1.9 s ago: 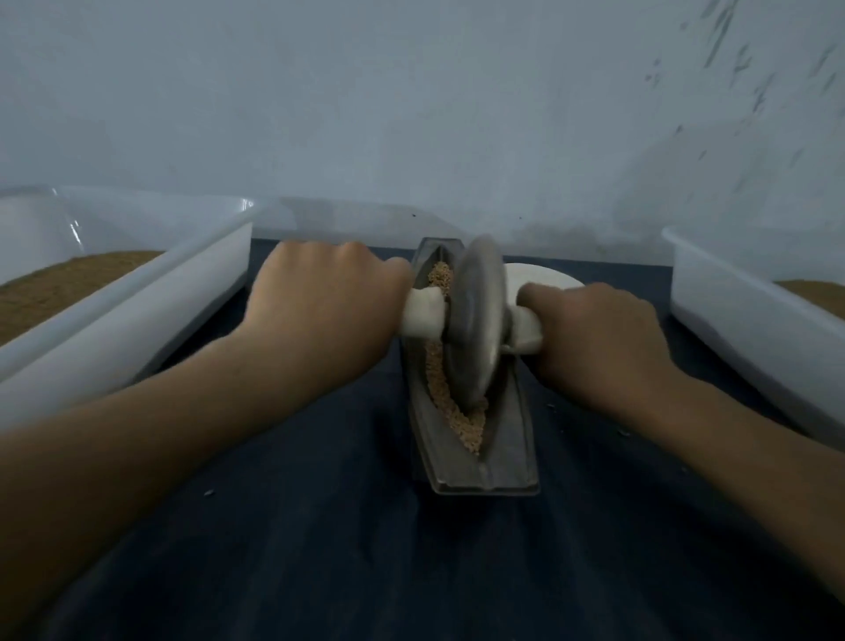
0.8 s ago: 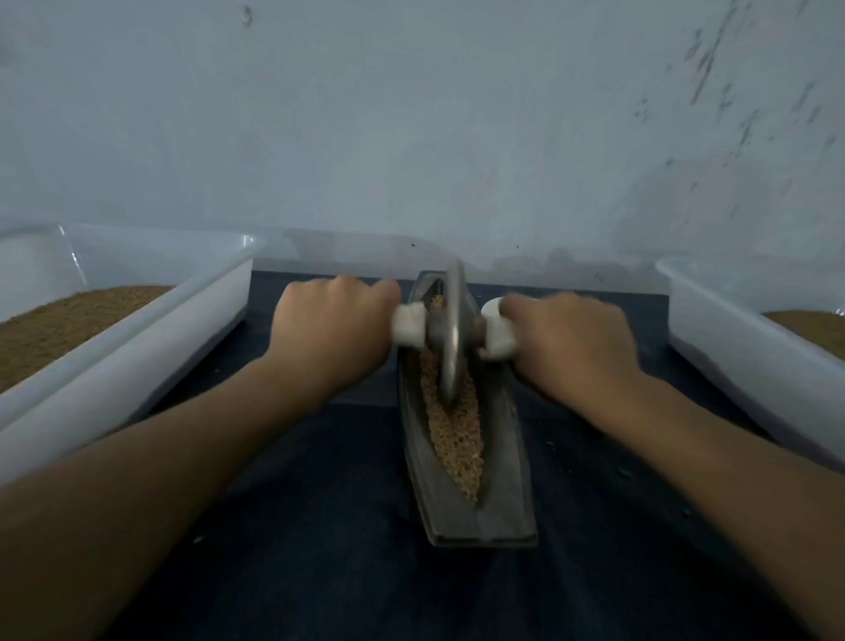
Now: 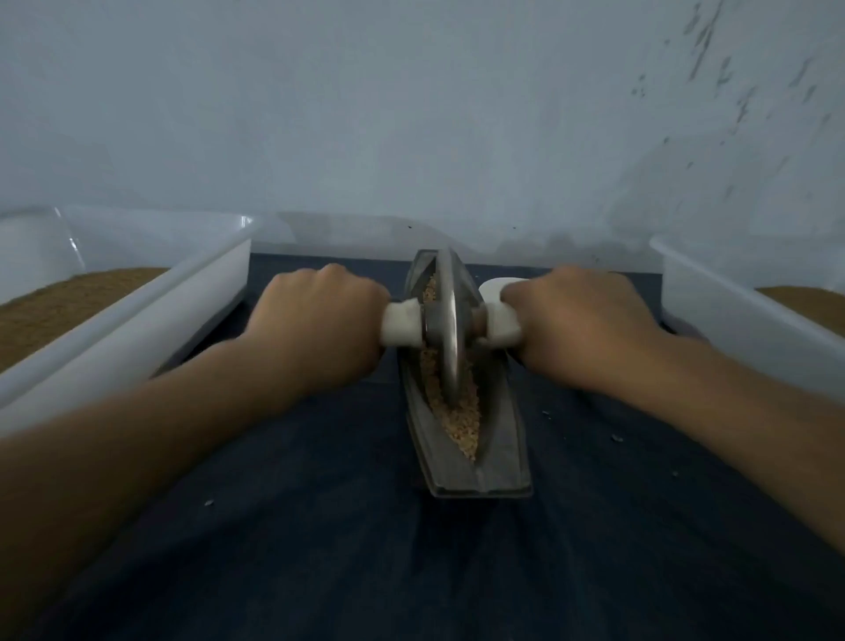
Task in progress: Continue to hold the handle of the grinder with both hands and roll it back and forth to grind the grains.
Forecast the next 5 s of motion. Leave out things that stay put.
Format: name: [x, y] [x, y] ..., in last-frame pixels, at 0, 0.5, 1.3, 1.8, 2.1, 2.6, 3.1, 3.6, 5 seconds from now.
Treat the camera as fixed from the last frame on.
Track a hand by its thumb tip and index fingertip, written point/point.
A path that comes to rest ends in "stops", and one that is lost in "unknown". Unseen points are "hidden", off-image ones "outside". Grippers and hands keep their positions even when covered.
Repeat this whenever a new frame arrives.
metal grinding wheel with white-wrapped handles: [450, 324] [458, 321] [460, 316] [465, 342] [462, 301] [452, 300] [456, 330] [452, 337] [455, 322]
left hand: [370, 330]/[359, 321] [375, 318]/[372, 310] [373, 308]/[369, 297] [342, 350]/[336, 335] [380, 288]/[380, 283] [374, 299]/[372, 299] [372, 320]/[368, 313] [361, 347]/[354, 338] [378, 321]/[376, 315]
right hand: [520, 332]/[529, 322] [525, 341]/[531, 329] [515, 328]/[526, 312] [565, 348]/[575, 330] [522, 321]/[538, 313] [518, 313]/[522, 303] [529, 330]/[533, 316] [538, 347]/[545, 328] [526, 328]/[529, 315]

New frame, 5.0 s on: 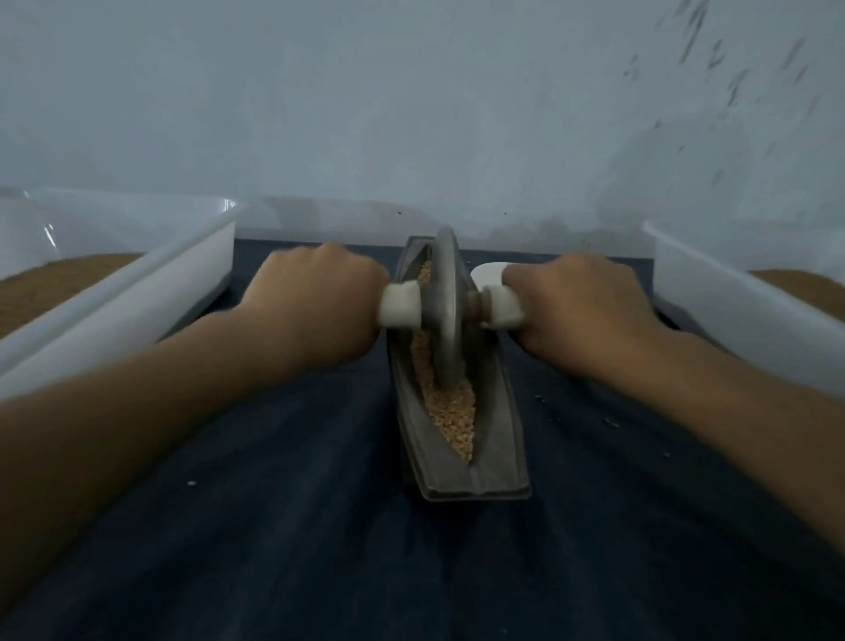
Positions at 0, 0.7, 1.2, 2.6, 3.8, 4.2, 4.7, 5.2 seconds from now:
metal grinding wheel with white-wrapped handles: [448, 307] [451, 333] [451, 341] [444, 269] [453, 336] [439, 331] [452, 332] [441, 304]
left hand: [369, 306]/[367, 300] [352, 325]/[347, 316] [348, 348]/[338, 333] [380, 269]/[382, 262] [352, 351]/[351, 326] [361, 337]/[356, 321] [361, 323]/[355, 311] [371, 302]/[365, 300]
right hand: [519, 312]/[522, 299] [539, 329]/[552, 311] [549, 355]/[561, 332] [494, 286]/[500, 277] [535, 349]/[541, 316] [529, 336]/[529, 310] [526, 328]/[529, 308] [524, 307]/[522, 298]

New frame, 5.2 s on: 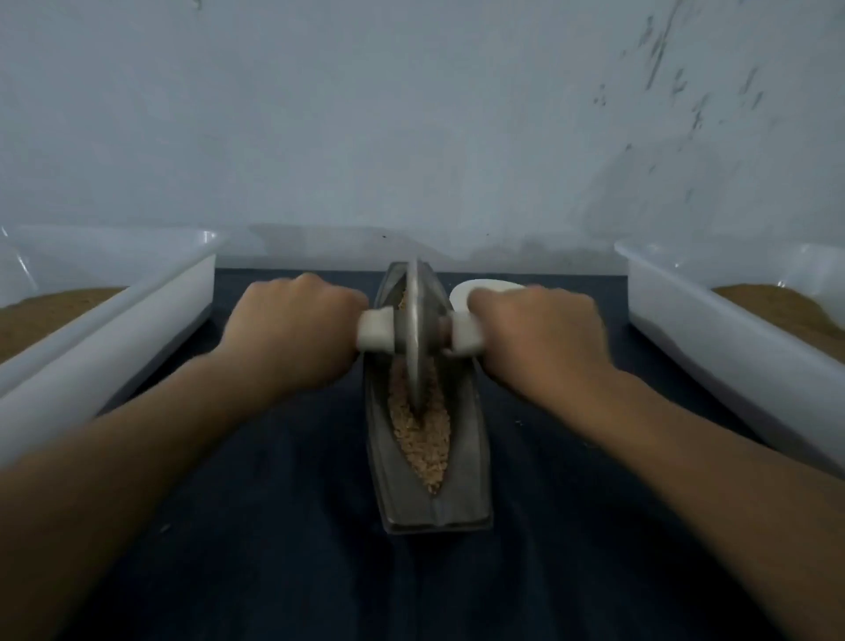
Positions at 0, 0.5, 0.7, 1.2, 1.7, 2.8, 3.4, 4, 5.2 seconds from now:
metal grinding wheel with white-wrapped handles: [417, 332] [416, 297] [419, 329] [430, 355] [421, 335] [427, 362] [410, 297] [425, 367] [429, 363]
left hand: [349, 332]/[342, 330] [356, 300]/[354, 295] [345, 340]/[337, 329] [336, 352]/[330, 346] [340, 332]/[337, 325] [328, 360]/[325, 350] [344, 302]/[345, 297] [327, 374]/[323, 354] [331, 371]/[324, 352]
right hand: [499, 332]/[496, 324] [478, 299]/[475, 289] [498, 335]/[496, 323] [509, 355]/[508, 340] [488, 320]/[484, 309] [503, 350]/[506, 334] [472, 292]/[463, 282] [506, 354]/[502, 335] [507, 360]/[503, 339]

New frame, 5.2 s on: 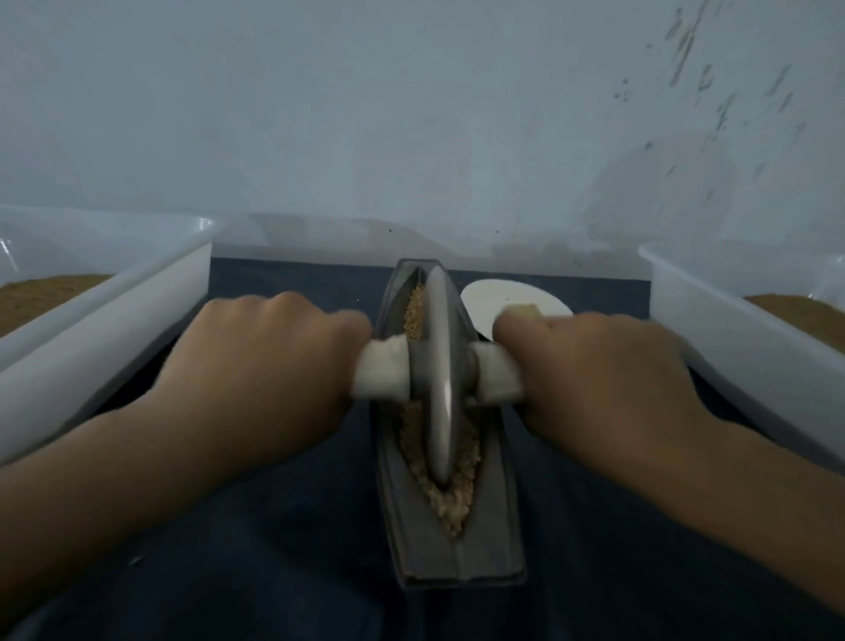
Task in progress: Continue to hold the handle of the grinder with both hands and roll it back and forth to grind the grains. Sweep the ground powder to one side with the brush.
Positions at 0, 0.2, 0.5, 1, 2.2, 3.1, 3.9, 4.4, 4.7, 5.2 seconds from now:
metal grinding wheel with white-wrapped handles: [441, 371] [435, 307] [434, 348] [430, 310] [374, 258] hidden [343, 251] stops
orange-handled brush: [523, 311] [523, 311] [523, 311] [523, 311] [547, 344] hidden [596, 326] [612, 356] [556, 355] [582, 322]
left hand: [333, 375]/[326, 355] [368, 296]/[364, 286] [346, 326]/[339, 318] [357, 308]/[353, 304] [350, 330]/[339, 335] unknown
right hand: [527, 370]/[523, 347] [489, 315]/[484, 300] [501, 333]/[499, 315] [491, 313]/[486, 299] [546, 374]/[558, 334] unknown

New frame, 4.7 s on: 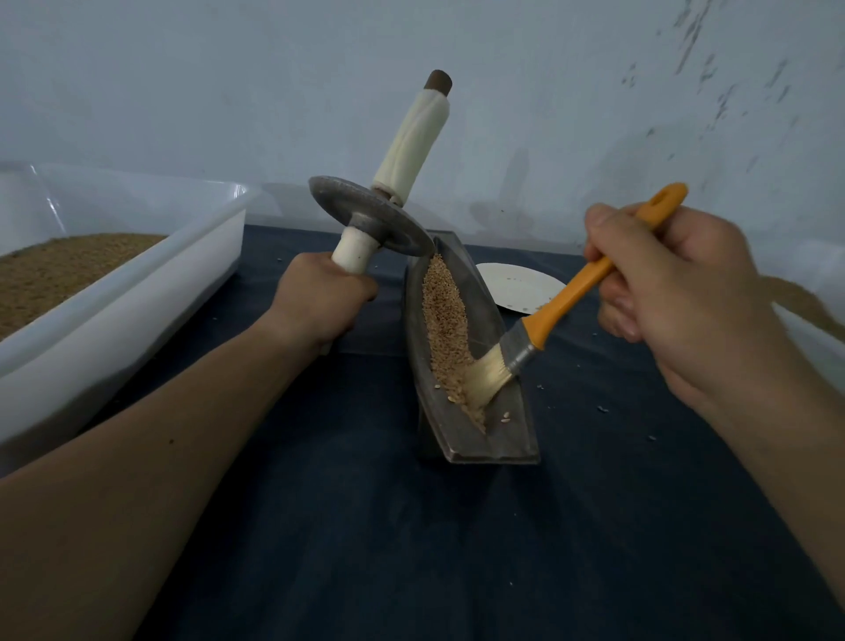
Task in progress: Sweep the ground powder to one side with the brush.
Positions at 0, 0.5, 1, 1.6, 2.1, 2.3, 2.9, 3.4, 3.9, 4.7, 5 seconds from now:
orange-handled brush: [568, 299] [593, 268] [584, 247] [635, 251] [542, 285] [543, 263] [598, 279] [563, 290] [551, 291] [495, 274] [479, 283]
right hand: [595, 208]/[594, 259] [622, 159]/[644, 208] [628, 144]/[631, 205] [678, 175]/[703, 205] [578, 213]/[592, 246] [591, 188]/[601, 226] [648, 208]/[658, 248] [614, 199]/[610, 251] [564, 177]/[568, 240] [437, 168]/[470, 221] [441, 195]/[469, 217]

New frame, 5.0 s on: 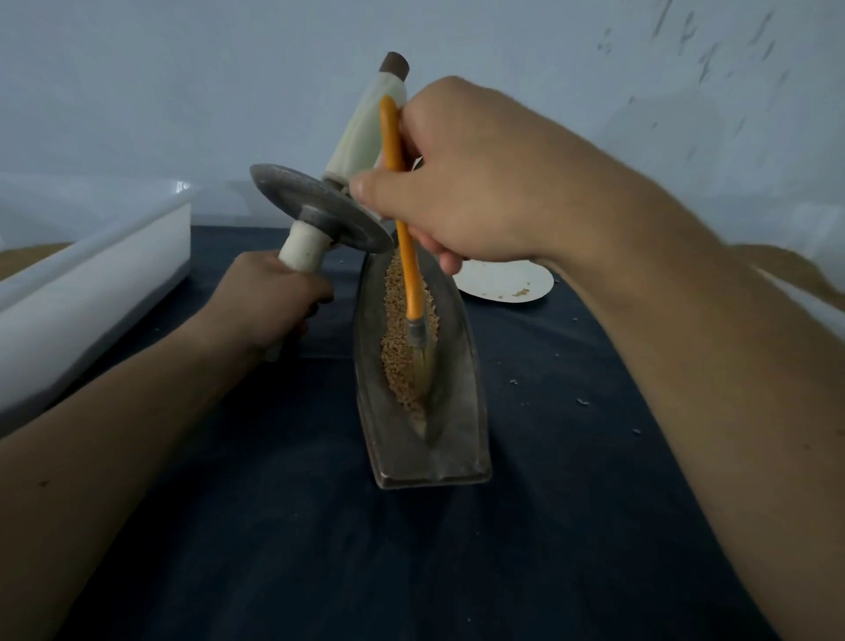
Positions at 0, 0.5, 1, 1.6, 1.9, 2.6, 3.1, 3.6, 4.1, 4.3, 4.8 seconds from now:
metal grinding wheel with white-wrapped handles: [323, 209] [323, 209] [323, 207] [325, 208] [319, 207] [302, 202] [310, 203] stops
orange-handled brush: [409, 271] [420, 286] [431, 267] [420, 258] [436, 167] [415, 227] [411, 230] [413, 237] [411, 228] [404, 245] [414, 212]
right hand: [371, 172]/[408, 196] [388, 193]/[411, 231] [399, 175]/[414, 214] [403, 151]/[418, 194] [438, 77]/[448, 120] [401, 196]/[418, 217] [406, 193]/[421, 213] [410, 185]/[426, 213] [409, 161]/[425, 200] [392, 168]/[412, 212] [413, 147]/[429, 183]

